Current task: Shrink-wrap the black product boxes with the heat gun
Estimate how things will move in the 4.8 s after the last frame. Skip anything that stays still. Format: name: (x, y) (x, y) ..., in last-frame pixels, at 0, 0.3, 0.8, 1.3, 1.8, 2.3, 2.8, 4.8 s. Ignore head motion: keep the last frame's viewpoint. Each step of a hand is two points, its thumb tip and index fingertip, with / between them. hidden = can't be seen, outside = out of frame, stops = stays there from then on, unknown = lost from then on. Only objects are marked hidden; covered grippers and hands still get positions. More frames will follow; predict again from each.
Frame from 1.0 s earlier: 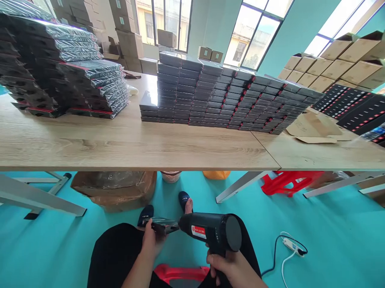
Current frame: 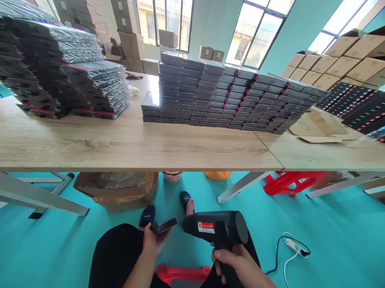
black product box: (164, 226) (165, 226) (164, 224) (165, 225) (169, 230) (172, 236) (167, 233) (175, 234)
black heat gun: (218, 230) (218, 230) (232, 234) (224, 240) (217, 236) (208, 202) (209, 251) (216, 205)
left hand: (153, 221)/(158, 218) (156, 220)/(159, 217) (159, 227)/(158, 221) (162, 228)/(159, 224) (167, 229)/(164, 226) (171, 226)/(170, 225) (164, 215)/(167, 221) (169, 223)/(170, 218)
right hand: (211, 250)/(209, 250) (212, 250)/(209, 248) (231, 255)/(225, 252) (219, 269)/(219, 277) (213, 260)/(209, 259) (206, 219)/(205, 224) (224, 286)/(214, 270) (213, 230)/(211, 229)

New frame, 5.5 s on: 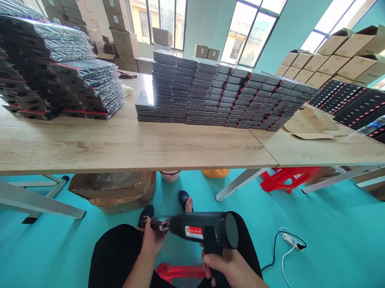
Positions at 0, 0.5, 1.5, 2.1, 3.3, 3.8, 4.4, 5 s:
black product box: (159, 225) (160, 222) (160, 225) (164, 225) (170, 224) (171, 225) (167, 222) (168, 223)
black heat gun: (207, 231) (206, 230) (222, 225) (224, 238) (220, 224) (212, 221) (233, 216) (211, 219)
left hand: (154, 218)/(160, 215) (153, 218)/(157, 215) (154, 224)/(156, 213) (157, 226)/(158, 221) (172, 230)/(173, 218) (171, 230)/(174, 220) (170, 229)/(170, 218) (169, 227)/(170, 217)
right hand: (206, 256)/(205, 262) (202, 253)/(201, 253) (220, 245)/(213, 243) (225, 260)/(221, 260) (223, 244)/(218, 241) (210, 244)/(208, 239) (234, 226)/(230, 229) (210, 239)/(207, 235)

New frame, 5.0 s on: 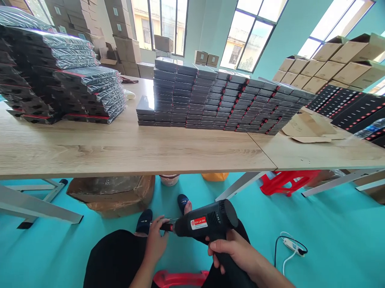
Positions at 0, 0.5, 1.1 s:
black heat gun: (209, 222) (221, 214) (200, 222)
right hand: (209, 243)/(206, 239) (219, 231)/(216, 230) (205, 245)/(202, 239)

